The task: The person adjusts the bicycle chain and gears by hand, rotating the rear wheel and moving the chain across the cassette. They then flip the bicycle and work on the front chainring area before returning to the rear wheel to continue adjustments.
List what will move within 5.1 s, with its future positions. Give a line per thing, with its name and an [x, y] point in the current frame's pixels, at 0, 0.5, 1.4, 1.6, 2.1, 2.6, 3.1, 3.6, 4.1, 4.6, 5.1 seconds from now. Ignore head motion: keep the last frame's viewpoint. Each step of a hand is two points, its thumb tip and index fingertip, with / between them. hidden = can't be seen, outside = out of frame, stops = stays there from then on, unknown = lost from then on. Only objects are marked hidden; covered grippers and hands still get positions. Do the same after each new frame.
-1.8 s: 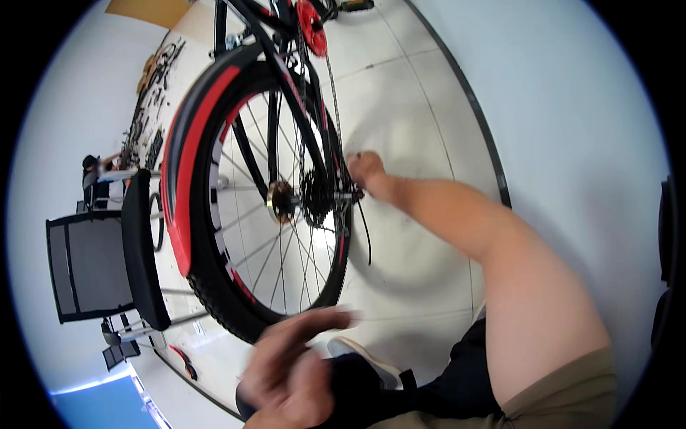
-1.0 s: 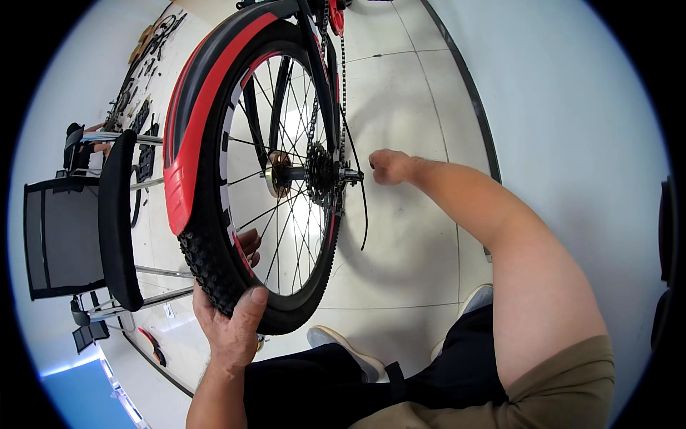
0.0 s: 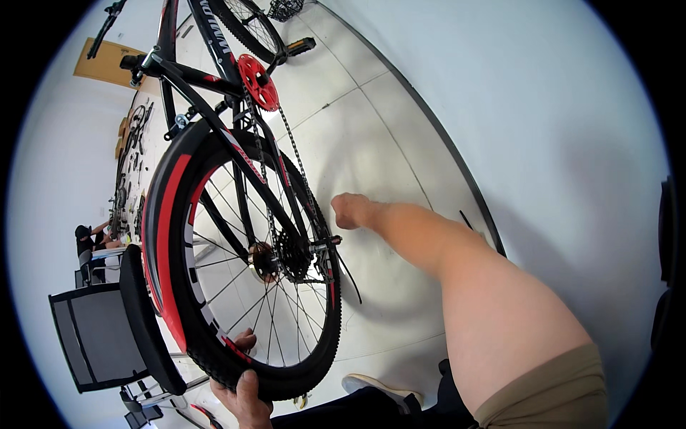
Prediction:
black and red bicycle: [236, 145] [230, 129] [222, 137] [227, 128] [215, 116] [219, 111] [224, 110] [226, 109] [221, 102] [210, 68] [210, 68]
bicycle chain: [297, 156] [297, 156] [297, 156] [297, 156] [261, 119] [225, 90] [244, 190] hidden hidden hidden hidden
left hand: [250, 372]/[238, 338] [254, 371]/[241, 338] [254, 374]/[245, 340] [259, 371]/[252, 337] [268, 371]/[250, 333] [277, 371]/[262, 337] [280, 372]/[256, 334] [286, 369]/[260, 334] [303, 378]/[236, 331] outside outside
right hand: [344, 216]/[342, 214] [320, 195]/[323, 203] [308, 178]/[314, 180] [308, 145]/[307, 145] [248, 93]/[251, 97] [249, 71]/[257, 70] [265, 71]/[269, 75] [346, 139]/[341, 135] [466, 251]/[459, 245] [604, 359]/[596, 369] unknown

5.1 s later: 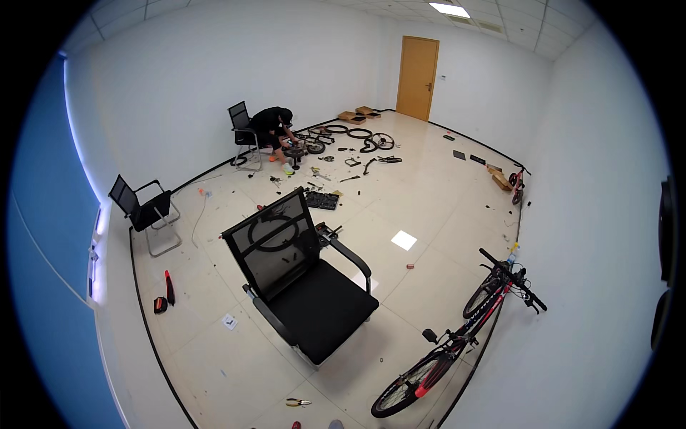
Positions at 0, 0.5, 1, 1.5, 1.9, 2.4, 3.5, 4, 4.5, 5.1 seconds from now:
left hand: outside/[257, 428] [277, 425]/[265, 419] [277, 368]/[267, 363] [305, 318]/[297, 315] [321, 307]/[313, 303] [347, 295]/[340, 290] [443, 315]/[442, 315] [447, 330]/[444, 330] [456, 333]/[457, 334] [459, 334]/[462, 335]
right hand: outside [463, 428]/[462, 425] outside [435, 415]/[429, 417] [424, 417]/[417, 421] [434, 414]/[434, 416] [434, 389]/[432, 390] [462, 361]/[460, 363] [449, 352]/[447, 355] [454, 358]/[449, 359]

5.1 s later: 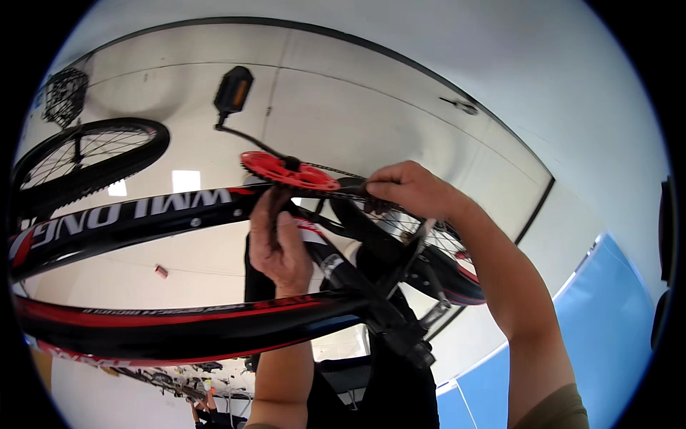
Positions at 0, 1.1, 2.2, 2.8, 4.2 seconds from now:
bicycle chain: [359, 193] [333, 199] [339, 202] [338, 203] [314, 197]
left hand: [282, 216]/[270, 191] [267, 218]/[257, 191] [291, 211]/[274, 185] [289, 210]/[274, 185] [292, 207]/[283, 182]
right hand: [371, 189]/[368, 192] [326, 206]/[330, 215] [354, 207]/[365, 219] [360, 214]/[359, 213] [330, 199]/[326, 202]

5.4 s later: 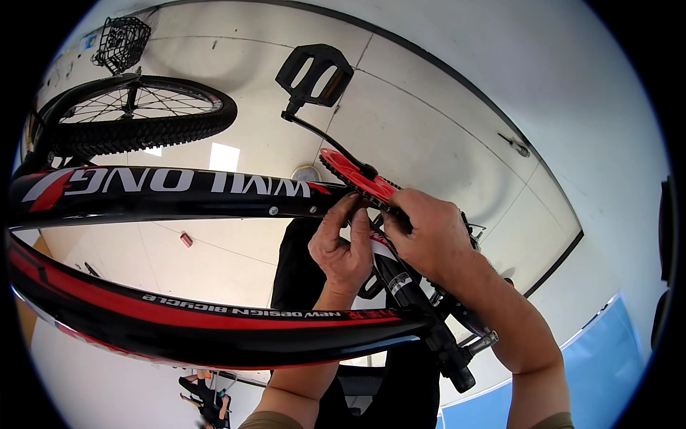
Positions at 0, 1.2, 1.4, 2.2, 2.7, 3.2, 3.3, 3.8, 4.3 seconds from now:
bicycle chain: [377, 204] [373, 202] [373, 202] [396, 213] [399, 216] [397, 216] [395, 216] [390, 214] [396, 220]
left hand: [360, 212]/[356, 198] [366, 204]/[350, 193] [367, 206]/[352, 195] [374, 203]/[351, 192] [369, 201]/[346, 191] [365, 203]/[346, 193] [365, 203]/[345, 193] [360, 200]/[348, 193] [340, 199]/[321, 176]
right hand: [392, 219]/[394, 206] [387, 210]/[388, 203] [385, 213]/[389, 205] [410, 224]/[411, 212] [412, 228]/[410, 218] [404, 233]/[405, 221] [406, 236]/[407, 227] [401, 230]/[407, 222] [415, 246]/[438, 246]

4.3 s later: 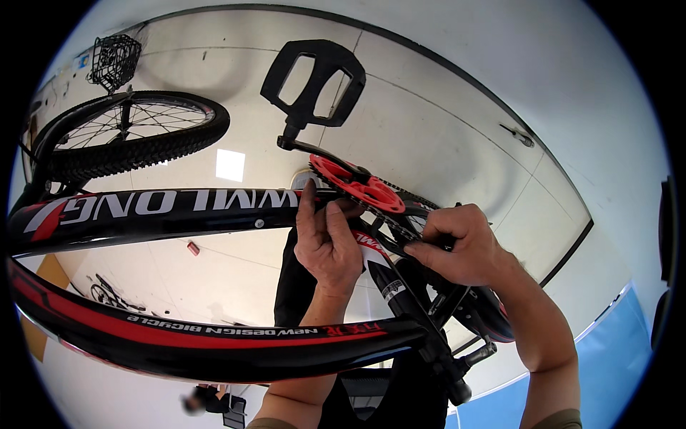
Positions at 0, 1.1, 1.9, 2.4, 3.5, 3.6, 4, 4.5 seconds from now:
bicycle chain: [391, 224] [378, 217] [440, 238] [408, 223] [409, 227] [407, 224] [420, 218] [416, 212]
left hand: [333, 206]/[313, 182] [349, 211]/[347, 199] [343, 213]/[324, 189] [324, 205]/[324, 189] [323, 206]/[315, 185] [318, 203]/[312, 187] [348, 208]/[335, 187] [352, 204]/[342, 184]
right hand: [413, 251]/[437, 249] [394, 228]/[397, 214] [378, 228]/[382, 218] [480, 203]/[472, 197] [514, 264]/[508, 260] [508, 274]/[502, 267] [498, 278]/[487, 277] [499, 263]/[486, 262]

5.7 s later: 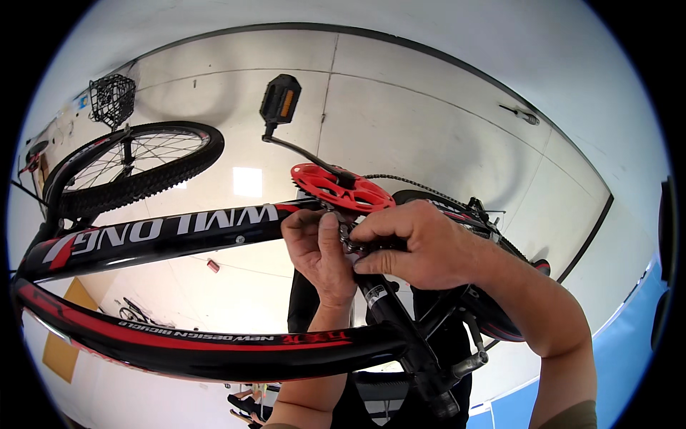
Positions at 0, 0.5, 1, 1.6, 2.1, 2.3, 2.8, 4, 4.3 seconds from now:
bicycle chain: [352, 242] [350, 228] [362, 226] [367, 220] [369, 217] [367, 216] [346, 212] [366, 213] [368, 216]
left hand: [324, 218]/[310, 213] [317, 218]/[295, 223] [313, 212]/[296, 218] [313, 205]/[298, 212] [310, 200]/[293, 198] [308, 199]/[298, 191] [308, 224]/[301, 212] [361, 273]/[357, 271] [329, 253]/[324, 234]
right hand: [366, 267]/[361, 251] [378, 239]/[377, 227] [390, 237]/[394, 227] [390, 230]/[395, 223] [394, 226]/[405, 214] [391, 224]/[398, 208] [372, 218]/[376, 205] [400, 218]/[392, 201] [404, 169]/[400, 161]

